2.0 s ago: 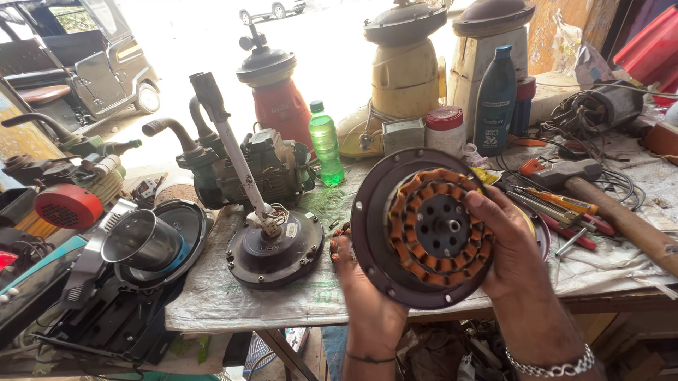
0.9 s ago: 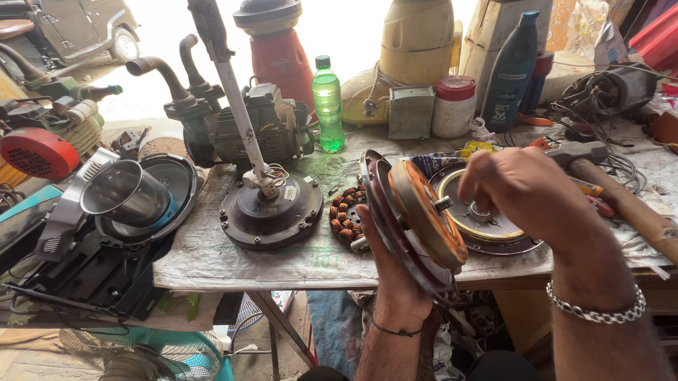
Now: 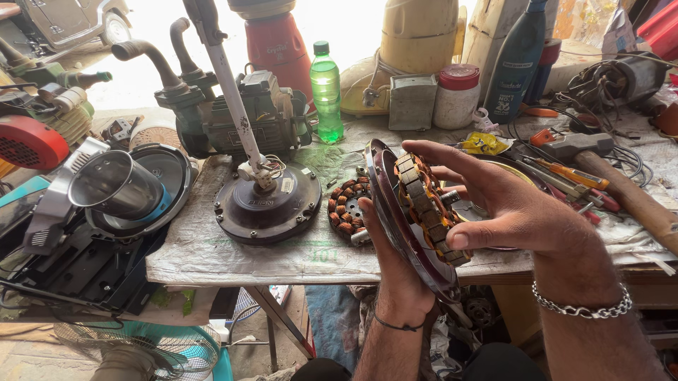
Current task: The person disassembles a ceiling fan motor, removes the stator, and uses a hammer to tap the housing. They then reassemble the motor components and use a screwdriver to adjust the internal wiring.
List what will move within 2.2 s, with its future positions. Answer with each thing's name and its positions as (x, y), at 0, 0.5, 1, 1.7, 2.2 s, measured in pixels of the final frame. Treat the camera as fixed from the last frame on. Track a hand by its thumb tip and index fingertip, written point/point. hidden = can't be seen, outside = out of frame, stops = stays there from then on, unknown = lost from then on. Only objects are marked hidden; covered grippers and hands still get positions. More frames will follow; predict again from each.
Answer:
maroon fan housing with copper-wound stator: (417, 217) (419, 216) (416, 211) (442, 194) (447, 194)
left hand: (360, 207)/(421, 183) (359, 207)/(418, 180) (358, 207)/(412, 183) (421, 209)/(387, 174) (442, 231)/(397, 165)
right hand: (458, 240)/(415, 146) (468, 240)/(422, 145) (482, 262)/(424, 157) (497, 149)/(445, 139) (493, 210)/(454, 126)

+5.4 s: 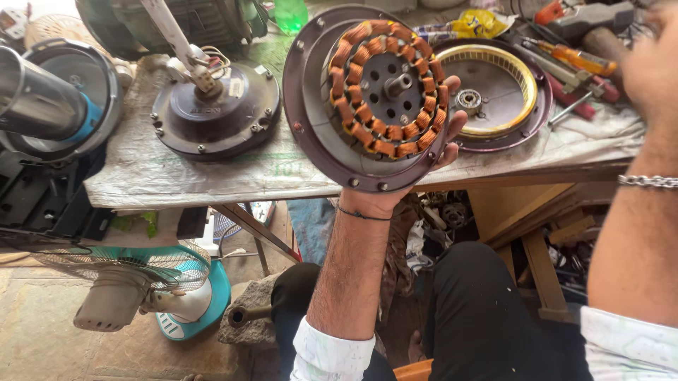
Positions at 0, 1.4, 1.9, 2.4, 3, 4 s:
maroon fan housing with copper-wound stator: (371, 97) (362, 85) (366, 77) (361, 96) (363, 92) (381, 110)
hammer with wooden handle: hidden (553, 105) (490, 156) (487, 175) (490, 175) (512, 186)
left hand: (349, 98)/(426, 80) (340, 80)/(415, 66) (334, 87)/(389, 68) (331, 95)/(384, 71) (327, 91)/(383, 67) (340, 98)/(400, 64)

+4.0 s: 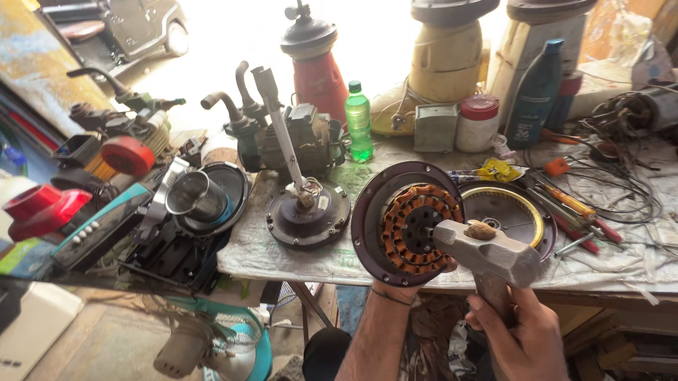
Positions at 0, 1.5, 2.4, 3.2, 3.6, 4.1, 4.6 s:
maroon fan housing with copper-wound stator: (409, 224) (401, 208) (407, 210) (404, 215) (403, 211) (398, 216) (404, 211)
hammer with wooden handle: (494, 291) (509, 320) (538, 306) (504, 294) (487, 282) (514, 289) (510, 282)
left hand: (384, 213)/(424, 200) (385, 194)/(428, 184) (382, 198)/(421, 191) (386, 195)/(425, 184) (384, 197)/(421, 186) (375, 201)/(419, 188) (381, 206)/(415, 188)
right hand: (474, 299)/(484, 274) (475, 320)/(489, 302) (498, 302)/(509, 281) (482, 303)/(497, 282) (474, 293)/(492, 281) (490, 294)/(505, 274) (487, 287)/(495, 283)

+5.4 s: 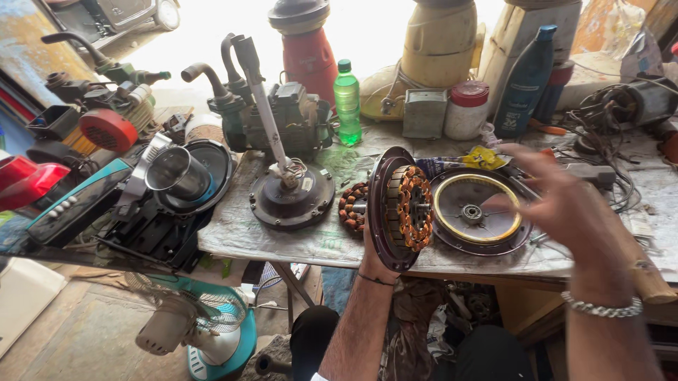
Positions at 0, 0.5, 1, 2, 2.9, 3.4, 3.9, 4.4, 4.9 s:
maroon fan housing with copper-wound stator: (399, 208) (410, 216) (419, 214) (413, 216) (405, 210) (395, 200) (380, 204) (382, 208) (387, 208)
gold metal rotor ring: (477, 206) (477, 206) (477, 206) (477, 206) (477, 206) (477, 206) (477, 206) (473, 205) (467, 186)
left hand: (377, 191)/(404, 177) (366, 195)/(416, 189) (364, 199)/(417, 170) (344, 211)/(411, 175) (340, 203)/(401, 173) (362, 189)/(412, 167) (362, 202)/(407, 180) (372, 207)/(409, 189) (369, 204)/(417, 184)
right hand: (501, 207)/(512, 154) (428, 222)/(427, 176) (441, 259)/(432, 160) (432, 283)/(426, 175) (442, 212)/(426, 159) (478, 192)/(469, 202) (455, 243)/(477, 192) (438, 243)/(456, 231) (471, 211)/(476, 203)

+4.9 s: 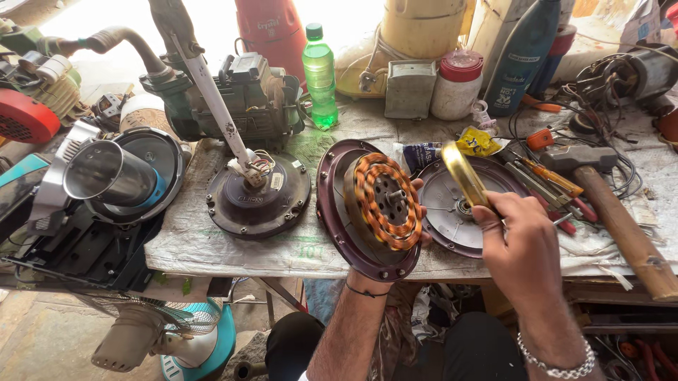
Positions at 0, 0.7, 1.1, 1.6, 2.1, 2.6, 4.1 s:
maroon fan housing with copper-wound stator: (372, 208) (382, 216) (383, 215) (390, 216) (397, 222) (395, 222) (385, 216)
gold metal rotor ring: (468, 183) (407, 202) (398, 211) (401, 215) (408, 223) (403, 222) (393, 218)
left hand: (351, 204)/(407, 178) (385, 213)/(404, 184) (381, 211)/(400, 184) (380, 213)/(401, 186) (387, 213)/(409, 188) (385, 212)/(409, 187) (377, 199)/(410, 177)
right hand: (471, 212)/(476, 201) (434, 250)/(427, 227) (421, 263)/(412, 238) (411, 305)/(446, 172) (405, 307)/(438, 162) (395, 302)/(439, 164) (381, 282)/(426, 168)

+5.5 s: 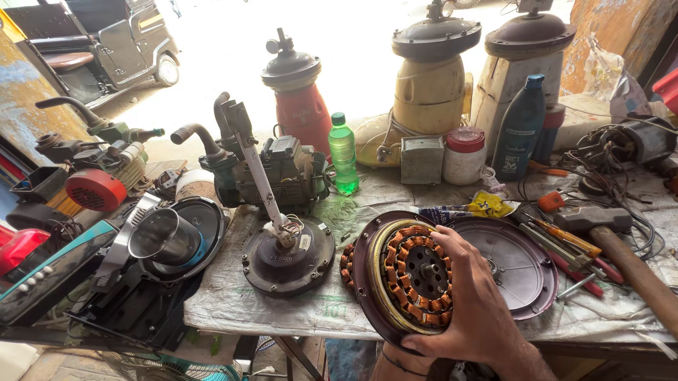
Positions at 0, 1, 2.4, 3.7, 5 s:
left hand: (407, 264)/(435, 247) (400, 257)/(425, 238) (395, 253)/(427, 237) (396, 256)/(422, 239) (408, 258)/(441, 256)
right hand: (403, 335)/(438, 233) (402, 329)/(439, 241) (401, 327)/(440, 242) (398, 329)/(435, 242) (414, 342)/(434, 215)

